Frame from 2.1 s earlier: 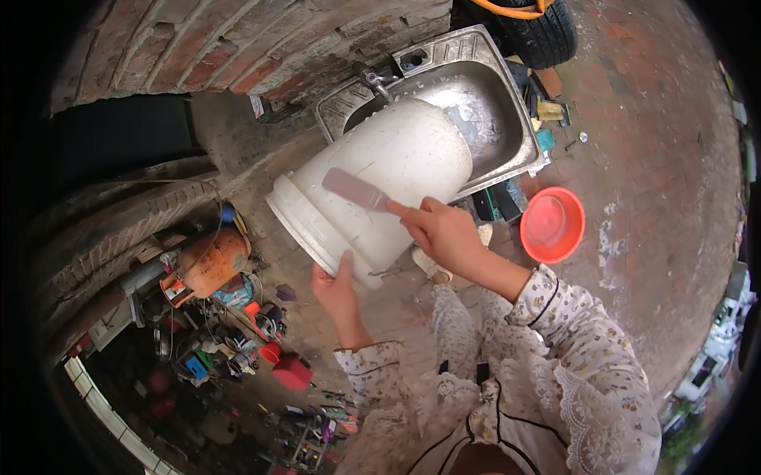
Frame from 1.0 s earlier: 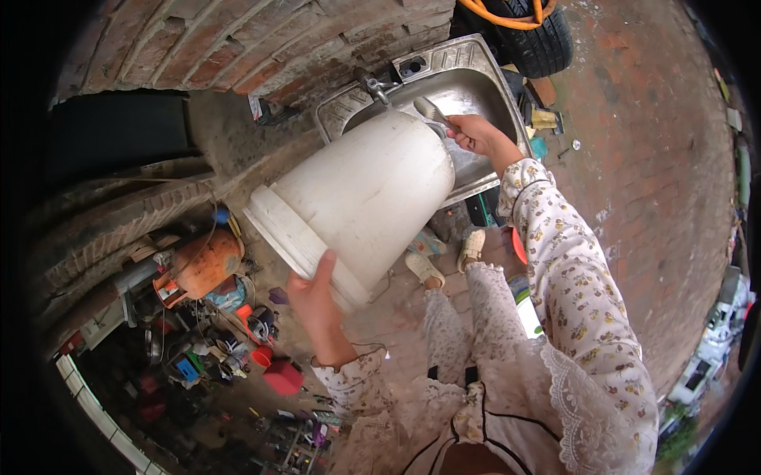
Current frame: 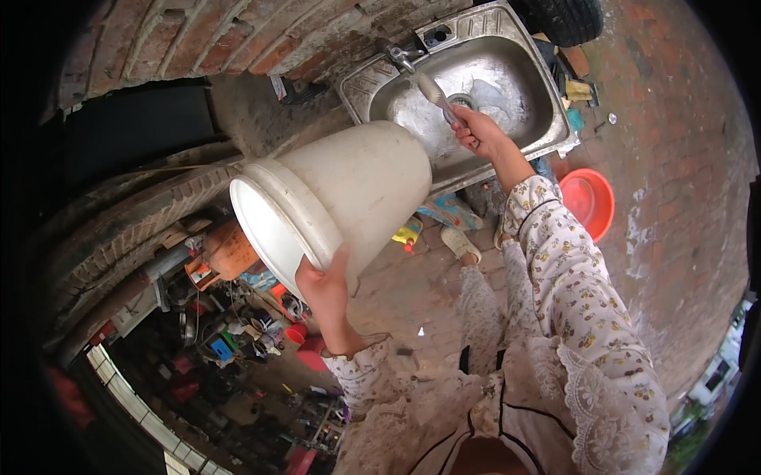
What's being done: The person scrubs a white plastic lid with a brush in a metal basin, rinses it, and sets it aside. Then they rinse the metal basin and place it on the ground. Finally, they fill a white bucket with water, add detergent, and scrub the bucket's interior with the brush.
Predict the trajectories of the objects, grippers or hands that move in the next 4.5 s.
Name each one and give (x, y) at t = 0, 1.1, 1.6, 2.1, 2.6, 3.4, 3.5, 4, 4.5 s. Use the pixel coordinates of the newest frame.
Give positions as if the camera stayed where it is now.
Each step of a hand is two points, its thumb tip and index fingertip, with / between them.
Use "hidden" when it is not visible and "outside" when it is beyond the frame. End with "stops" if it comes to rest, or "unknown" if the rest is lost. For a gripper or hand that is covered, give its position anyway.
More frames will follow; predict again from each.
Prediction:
white plastic bucket: (327, 202) (337, 203) (352, 198) (350, 188) (352, 190) (345, 177) (344, 176) (330, 180) (333, 182)
pink scrub brush: (438, 96) (430, 104) (400, 116) (390, 148) (363, 167) (388, 110) (380, 135) (330, 113) (384, 173)
left hand: (342, 246)/(331, 239) (373, 271)/(363, 264) (373, 197)/(349, 178) (339, 205)/(325, 194) (350, 203)/(338, 192) (400, 192)/(376, 157) (394, 191)/(369, 154) (380, 191)/(361, 157) (377, 190)/(356, 157)
right hand: (455, 109)/(444, 112) (438, 117)/(432, 122) (423, 138)/(414, 131) (415, 180)/(407, 169) (392, 215)/(385, 193) (423, 148)/(412, 133) (421, 191)/(411, 166) (369, 149)/(357, 136) (414, 214)/(406, 190)

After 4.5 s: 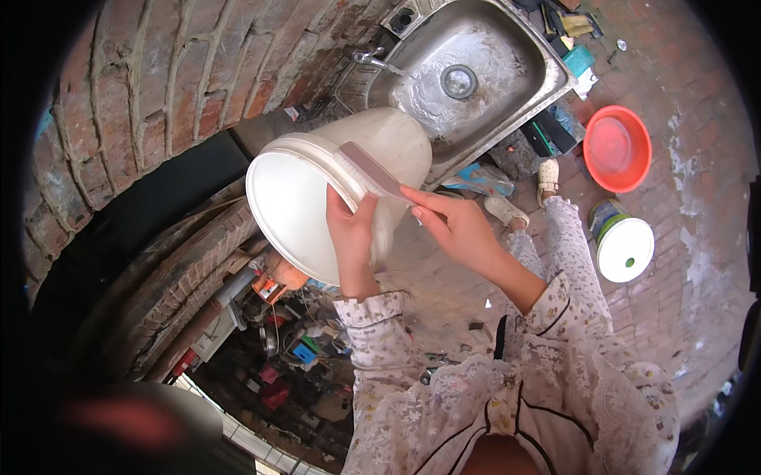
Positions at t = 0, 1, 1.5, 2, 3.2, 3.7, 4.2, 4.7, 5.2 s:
white plastic bucket: (335, 190) (338, 182) (333, 186) (326, 186) (336, 179) (335, 170) (349, 165) (347, 170) (346, 164)
pink scrub brush: (373, 171) (406, 90) (324, 141) (322, 101) hidden (364, 76) (363, 82) (402, 71) (380, 106)
left hand: (375, 187)/(351, 162) (393, 200)/(374, 179) (377, 186)/(353, 165) (404, 201)/(384, 168) (412, 19)/(472, 13) (509, 43)/(483, 17) (318, 86)/(234, 94) (354, 140)/(358, 142) (350, 138)/(365, 145)
right hand: (410, 201)/(399, 180) (420, 95)/(410, 100) (371, 170)/(357, 153) (370, 128)/(361, 113) (355, 154)/(367, 118) (361, 146)/(381, 118) (346, 166)/(380, 105) (406, 77)/(402, 83) (409, 133)/(400, 125)

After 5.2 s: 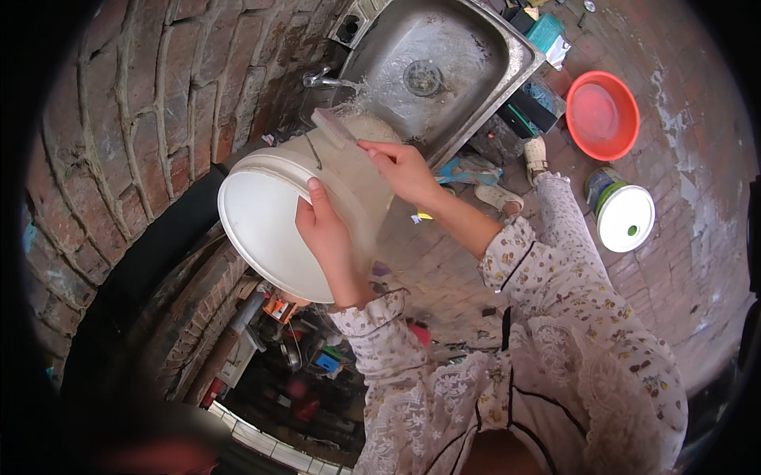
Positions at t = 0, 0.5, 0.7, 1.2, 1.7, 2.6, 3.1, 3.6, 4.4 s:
white plastic bucket: (312, 204) (324, 188) (312, 187) (312, 178) (309, 172) (313, 144) (313, 143) (314, 148) (307, 154)
pink scrub brush: (338, 131) (376, 101) (357, 85) (381, 126) (381, 106) (374, 104) (362, 89) (394, 112) (332, 132)
left hand: (308, 179)/(327, 179) (280, 198)/(291, 195) (253, 173)/(269, 169) (247, 166)/(260, 159) (251, 161)/(259, 154) (258, 116)/(251, 99) (276, 113)/(264, 93) (260, 123)/(250, 103) (234, 126)/(254, 115)
right hand: (372, 153)/(362, 145) (387, 108)/(381, 108) (374, 95)/(363, 96) (396, 154)/(392, 143) (391, 108)/(387, 102) (391, 130)/(387, 121) (380, 102)/(375, 99) (407, 131)/(403, 124) (363, 181)/(354, 156)

